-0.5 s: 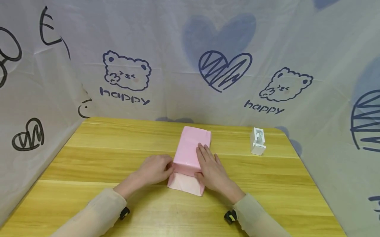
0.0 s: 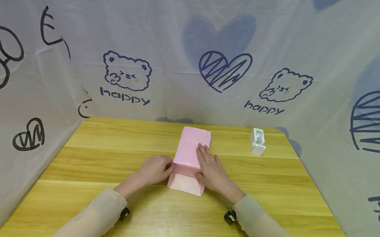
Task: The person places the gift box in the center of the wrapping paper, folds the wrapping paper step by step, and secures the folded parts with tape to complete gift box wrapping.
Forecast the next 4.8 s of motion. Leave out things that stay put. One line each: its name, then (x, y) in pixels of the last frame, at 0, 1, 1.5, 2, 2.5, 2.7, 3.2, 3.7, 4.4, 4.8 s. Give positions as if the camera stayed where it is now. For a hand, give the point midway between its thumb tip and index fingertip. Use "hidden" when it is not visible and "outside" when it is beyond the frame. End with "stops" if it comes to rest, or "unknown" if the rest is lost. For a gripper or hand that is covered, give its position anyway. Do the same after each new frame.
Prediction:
left hand: (171, 168) (171, 175) (169, 178) (168, 179) (167, 181) (168, 182) (177, 162) (191, 155) stops

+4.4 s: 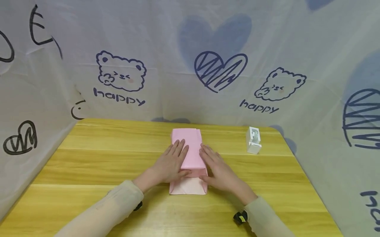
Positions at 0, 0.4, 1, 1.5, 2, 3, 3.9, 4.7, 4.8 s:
right hand: (198, 161) (205, 169) (204, 172) (204, 172) (205, 176) (206, 186) (207, 190) (207, 166) (207, 164)

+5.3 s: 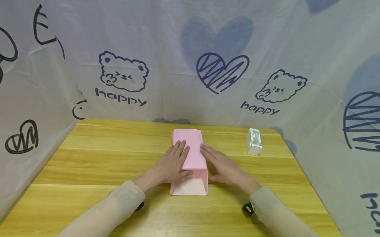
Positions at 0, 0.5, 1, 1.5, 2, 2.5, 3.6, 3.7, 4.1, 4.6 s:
right hand: (202, 163) (198, 161) (195, 159) (195, 159) (196, 160) (196, 160) (200, 173) (197, 181) (191, 195) (190, 197)

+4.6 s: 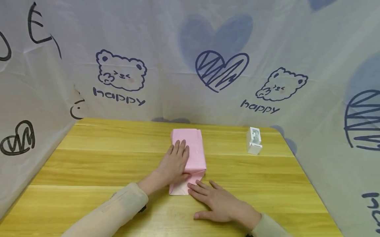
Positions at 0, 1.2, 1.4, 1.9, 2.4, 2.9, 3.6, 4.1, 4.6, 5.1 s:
right hand: (189, 198) (192, 195) (191, 197) (189, 200) (198, 181) (196, 159) (193, 157) stops

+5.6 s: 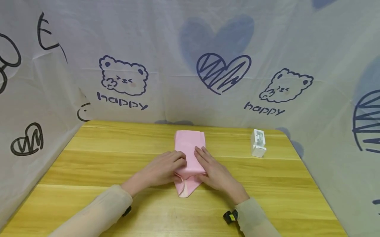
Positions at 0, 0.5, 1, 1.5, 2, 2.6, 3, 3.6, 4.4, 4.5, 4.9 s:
left hand: (182, 170) (187, 161) stops
right hand: (194, 161) (193, 162) (195, 160) (188, 193) (183, 196) (186, 191) (187, 194) (188, 197) (188, 195) (188, 195) (187, 198)

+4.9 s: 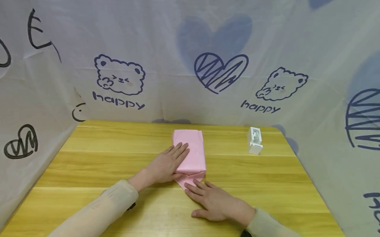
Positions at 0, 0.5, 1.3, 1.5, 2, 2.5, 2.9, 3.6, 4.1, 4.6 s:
right hand: (187, 196) (186, 197) (190, 187) (195, 180) (191, 173) (189, 172) (190, 167) (188, 172) (188, 169) (191, 167)

